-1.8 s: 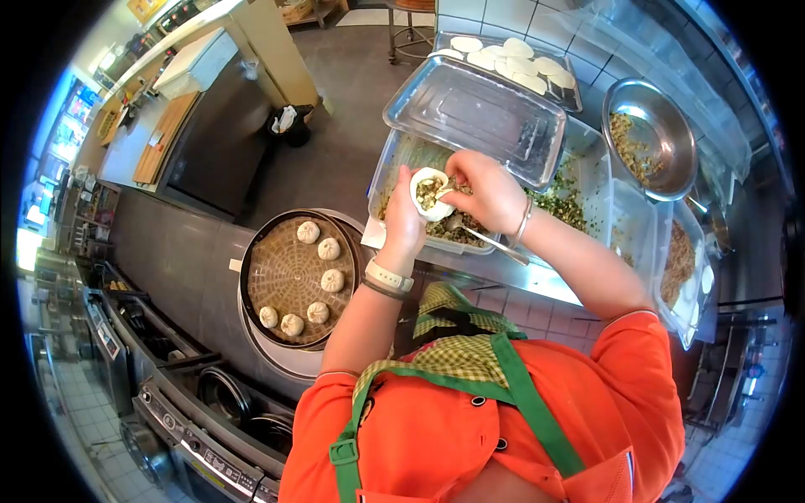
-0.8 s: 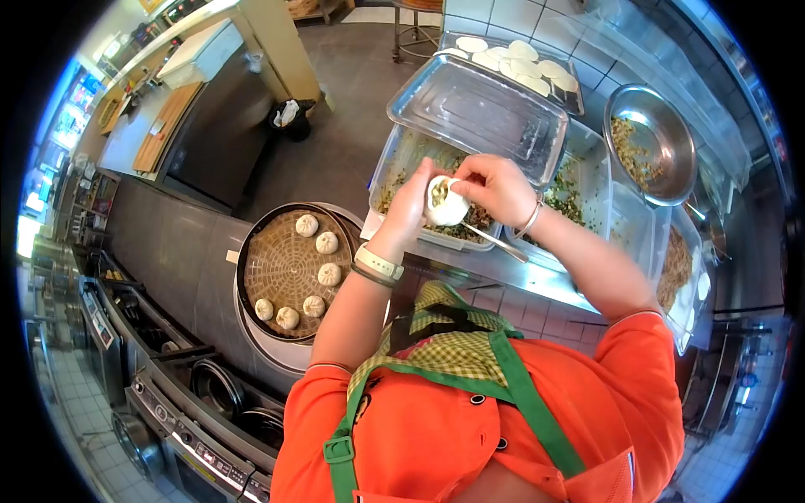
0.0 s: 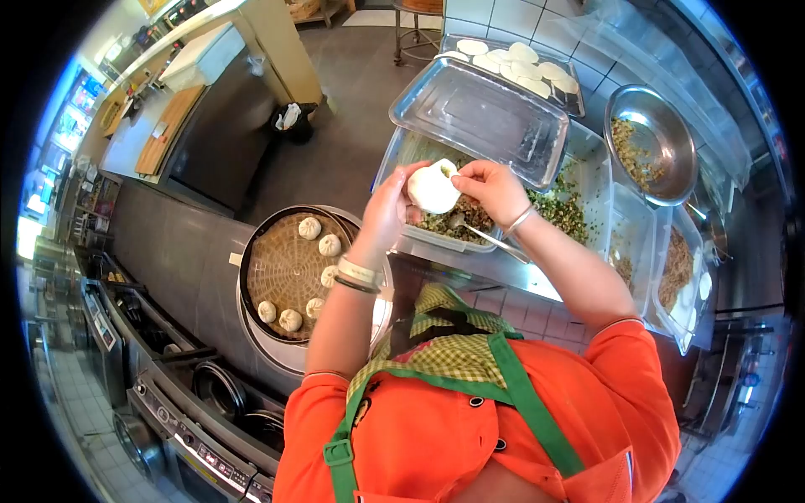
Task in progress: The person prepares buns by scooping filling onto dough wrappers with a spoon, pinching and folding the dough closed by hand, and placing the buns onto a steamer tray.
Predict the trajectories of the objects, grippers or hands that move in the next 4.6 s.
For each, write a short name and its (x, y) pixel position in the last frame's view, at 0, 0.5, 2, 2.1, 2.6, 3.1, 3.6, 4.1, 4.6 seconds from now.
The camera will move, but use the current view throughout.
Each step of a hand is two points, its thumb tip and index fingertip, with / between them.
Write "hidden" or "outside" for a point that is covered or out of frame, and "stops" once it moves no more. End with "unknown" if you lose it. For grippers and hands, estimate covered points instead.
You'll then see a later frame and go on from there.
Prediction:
white bun with green vegetable filling: (434, 187) (410, 204) (285, 296) (285, 290) (278, 231) (283, 228) (283, 228) hidden hidden
left hand: (410, 171)/(434, 171) (373, 173)/(412, 178) (258, 279)/(285, 264) (258, 284)/(287, 266) (283, 342)/(300, 330) (355, 379)/(361, 367) (386, 328)/(389, 312) (489, 355)/(488, 342) (533, 340)/(535, 333)
right hand: (454, 182)/(454, 182) (431, 200)/(437, 193) (296, 315)/(257, 288) (295, 307)/(268, 286) (283, 240)/(274, 225) (288, 283)/(276, 270) (529, 248)/(529, 223) (692, 354)/(691, 356) (689, 339)/(688, 341)

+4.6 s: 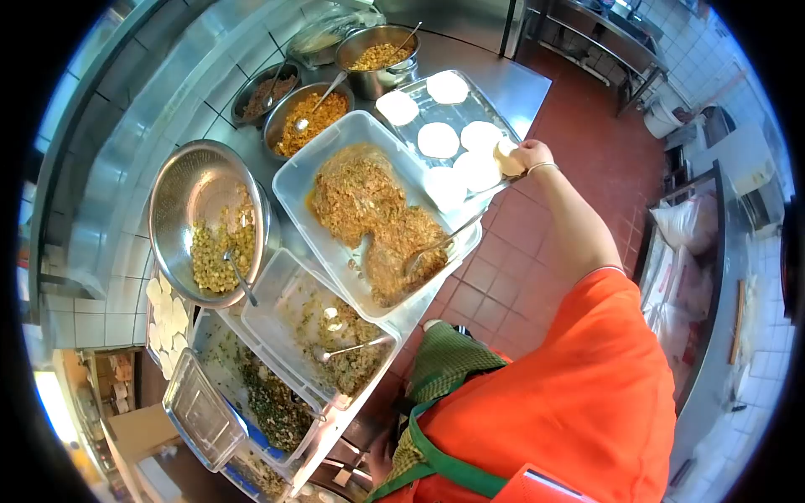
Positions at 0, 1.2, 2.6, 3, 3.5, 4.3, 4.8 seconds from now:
dough wrapper made into a bun with orange filling: (508, 157) (399, 335) (399, 314) (375, 257) (318, 175) (292, 115) (293, 110)
metal spoon for minced meat filling: (440, 243) (424, 249) (448, 245) stops
left hand: (388, 443)/(385, 433) (372, 341)/(378, 310) (376, 328)/(368, 305) (346, 267)/(344, 242) (290, 173)/(298, 154) (273, 118)/(274, 105) (272, 113)/(277, 98)
right hand: (512, 151)/(515, 149) (462, 234)/(448, 233) (335, 108)/(332, 110) (337, 96)/(336, 99) (336, 103)/(338, 109) (345, 80)/(325, 78) (341, 87)/(339, 99)

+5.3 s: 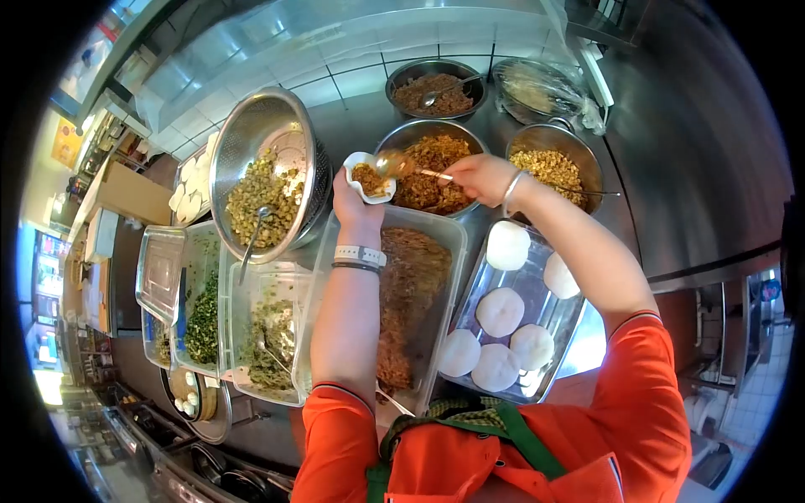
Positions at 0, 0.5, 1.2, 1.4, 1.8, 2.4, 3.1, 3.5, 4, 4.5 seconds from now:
dough wrapper made into a bun with orange filling: (369, 177) (368, 183) (373, 172) (398, 153) (414, 165) (413, 167) (371, 178) (371, 174) (391, 164) (378, 181)
metal spoon for orange filling: (419, 170) (427, 165) (440, 157) (431, 160) (437, 173) (439, 186) (439, 174) (440, 168) (417, 171) (456, 190)
left hand: (343, 164)/(359, 153) (343, 180)/(358, 165) (350, 167)/(363, 152) (374, 150)/(387, 133) (385, 154)/(405, 139) (390, 149)/(408, 141) (338, 169)/(360, 155) (338, 168)/(357, 152) (362, 157)/(380, 141) (349, 170)/(368, 153)
right hand: (456, 182)/(447, 185) (471, 189)/(468, 187) (463, 163)/(451, 170) (461, 186)/(447, 161) (470, 209)/(458, 179) (461, 198)/(450, 203) (448, 196)/(442, 191) (456, 175)/(446, 181) (452, 184)/(438, 188) (486, 204)/(475, 189)

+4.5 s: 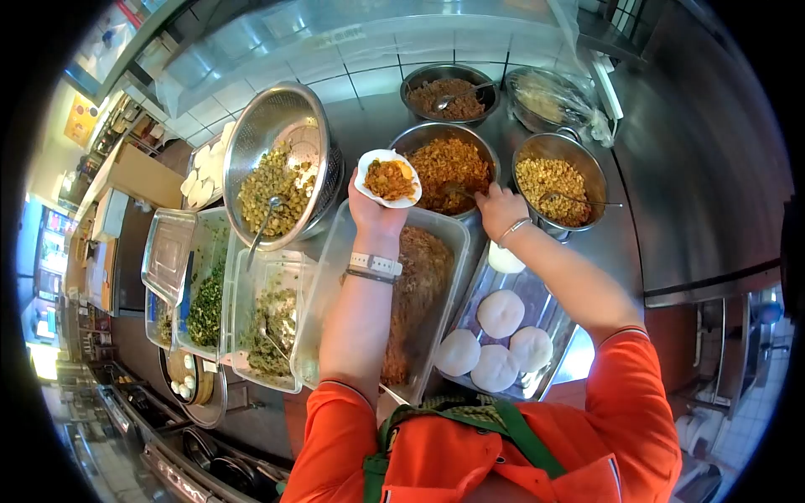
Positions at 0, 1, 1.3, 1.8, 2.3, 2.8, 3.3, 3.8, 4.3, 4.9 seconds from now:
dough wrapper made into a bun with orange filling: (387, 179) (377, 257) (383, 291) (394, 321) (404, 336) (410, 339) (396, 324) (414, 332) (405, 333) (400, 335)
metal spoon for orange filling: (463, 192) hidden hidden hidden hidden (452, 214) stops
left hand: (360, 166)/(379, 151) (330, 242)/(362, 217) (340, 270)/(374, 250) (361, 287)/(394, 278) (383, 299)/(414, 293) (392, 289)/(428, 291) (357, 294)/(391, 285) (387, 296)/(416, 299) (369, 303)/(410, 294) (357, 302)/(397, 299)
right hand: (491, 208)/(481, 193) (413, 271)/(424, 261) (418, 294)/(427, 283) (426, 325)/(437, 303) (428, 325)/(435, 309) (425, 339)/(430, 323) (416, 331)/(426, 314) (425, 330)/(431, 320) (428, 331)/(437, 318) (430, 337)/(428, 326)

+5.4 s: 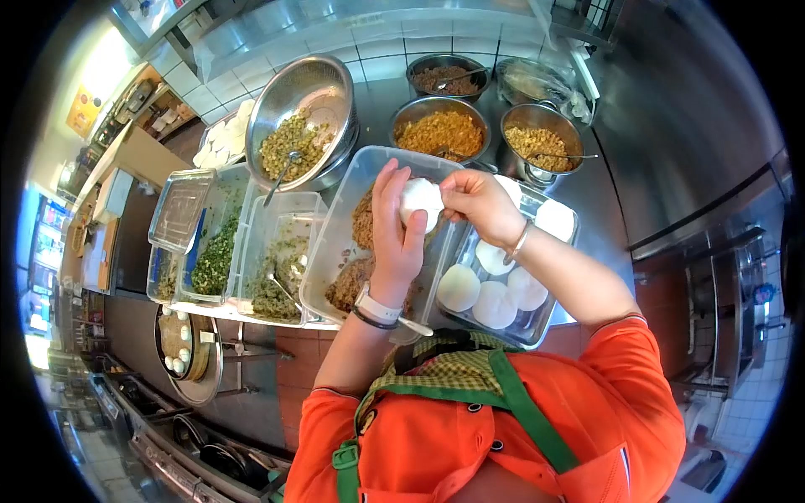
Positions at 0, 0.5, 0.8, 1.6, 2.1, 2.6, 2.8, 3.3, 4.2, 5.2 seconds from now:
dough wrapper made into a bun with orange filling: (421, 204) (424, 209) (416, 214) (413, 143) (432, 125) (398, 148) (341, 184) (184, 381) (173, 357) (165, 332)
metal spoon for orange filling: (457, 156) (457, 156) (453, 149) (447, 123) (455, 128) (450, 147) (459, 152) stops
left hand: (422, 203)/(404, 173) (395, 179)/(422, 181) (398, 191)/(418, 192) (392, 129)/(409, 129) (415, 116)/(430, 110) (374, 135)/(396, 126) (317, 173)/(337, 156) (168, 389)/(172, 365) (196, 423)/(200, 414) (195, 429)/(198, 423)
right hand: (441, 195)/(438, 197) (444, 198)/(447, 191) (468, 161)/(468, 152) (474, 134)/(467, 126) (488, 148)/(477, 124) (460, 146)/(455, 126) (351, 198)/(340, 137) (187, 403)/(165, 377) (168, 364)/(170, 353) (161, 339)/(162, 326)

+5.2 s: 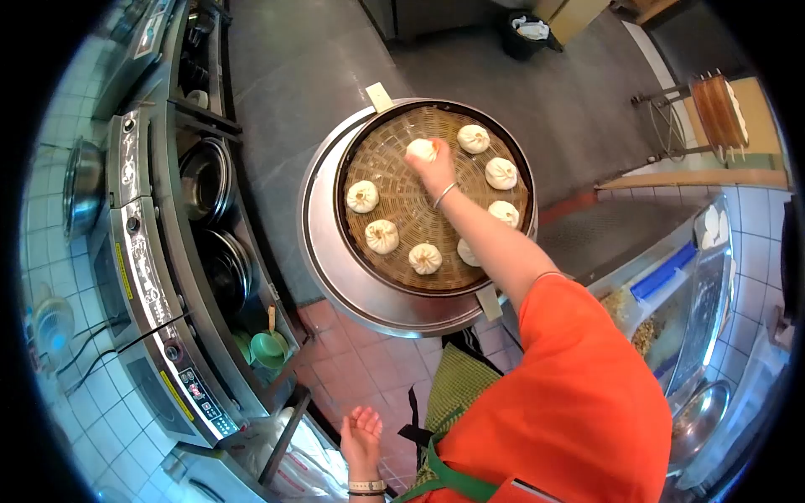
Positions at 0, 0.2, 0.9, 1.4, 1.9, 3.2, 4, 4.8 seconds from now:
dough wrapper made into a bun with orange filling: (421, 152) (423, 121) (428, 136) (428, 136) hidden hidden hidden hidden
round white dough wrapper: outside outside outside outside (608, 495) outside (645, 489) (666, 466)
metal spoon for orange filling: (646, 462) (646, 462) (646, 462) (646, 462) (646, 462) (646, 462) hidden (659, 480)
left hand: (344, 416)/(358, 411) (347, 420)/(362, 414) (364, 432)/(378, 426) (531, 502)/(535, 495) outside (637, 498)/(638, 500) (650, 482)/(653, 478) (673, 454)/(674, 458)
right hand: (406, 158)/(431, 140) (410, 130)/(434, 109) (432, 258)/(454, 226) outside (610, 497)/(608, 499) outside (652, 466)/(651, 462) (643, 489)/(653, 483)

